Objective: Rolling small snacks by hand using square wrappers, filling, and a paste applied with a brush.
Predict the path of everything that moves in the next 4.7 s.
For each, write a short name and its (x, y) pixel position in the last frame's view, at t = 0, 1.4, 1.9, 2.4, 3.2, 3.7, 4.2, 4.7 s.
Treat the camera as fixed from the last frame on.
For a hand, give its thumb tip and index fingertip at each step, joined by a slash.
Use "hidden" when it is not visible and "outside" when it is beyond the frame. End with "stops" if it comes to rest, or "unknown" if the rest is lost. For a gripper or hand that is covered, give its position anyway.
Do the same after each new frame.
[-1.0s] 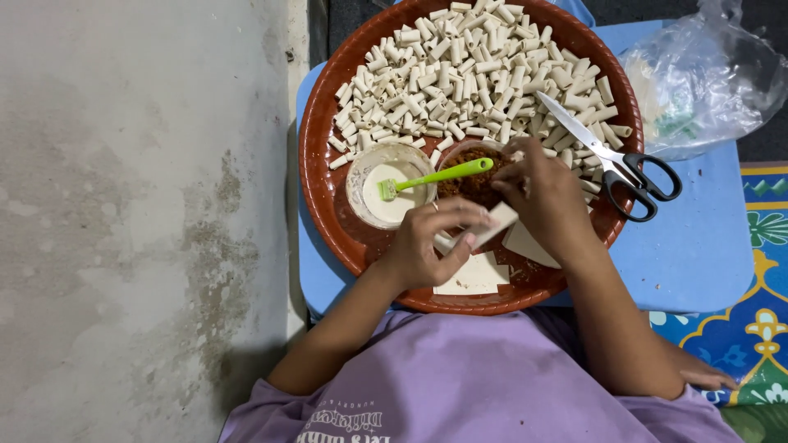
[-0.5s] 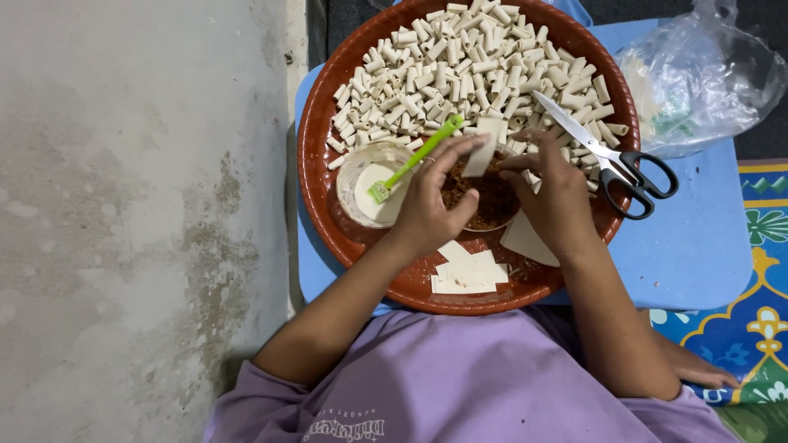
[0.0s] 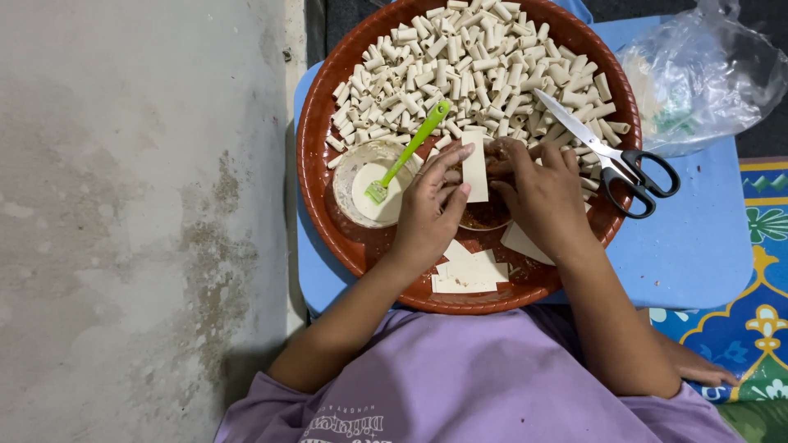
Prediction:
left hand: (467, 187)/(471, 149) (471, 187)/(467, 159) stops
right hand: (496, 184)/(502, 142) (488, 179)/(481, 149) (486, 185)/(510, 133) (496, 178)/(539, 136) (489, 193)/(493, 162) (490, 189)/(508, 148) (489, 187)/(509, 150) (489, 189)/(507, 157)

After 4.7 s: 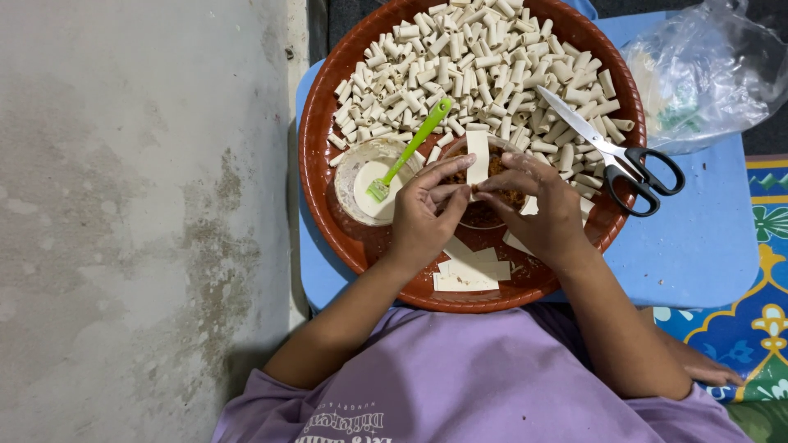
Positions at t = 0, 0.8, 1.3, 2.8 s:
left hand: (466, 189)/(469, 162) (470, 189)/(470, 165) (472, 192)/(472, 171) (472, 199)/(471, 181)
right hand: (492, 188)/(510, 155) (489, 195)/(550, 141) (482, 191)/(539, 123) (491, 196)/(542, 137)

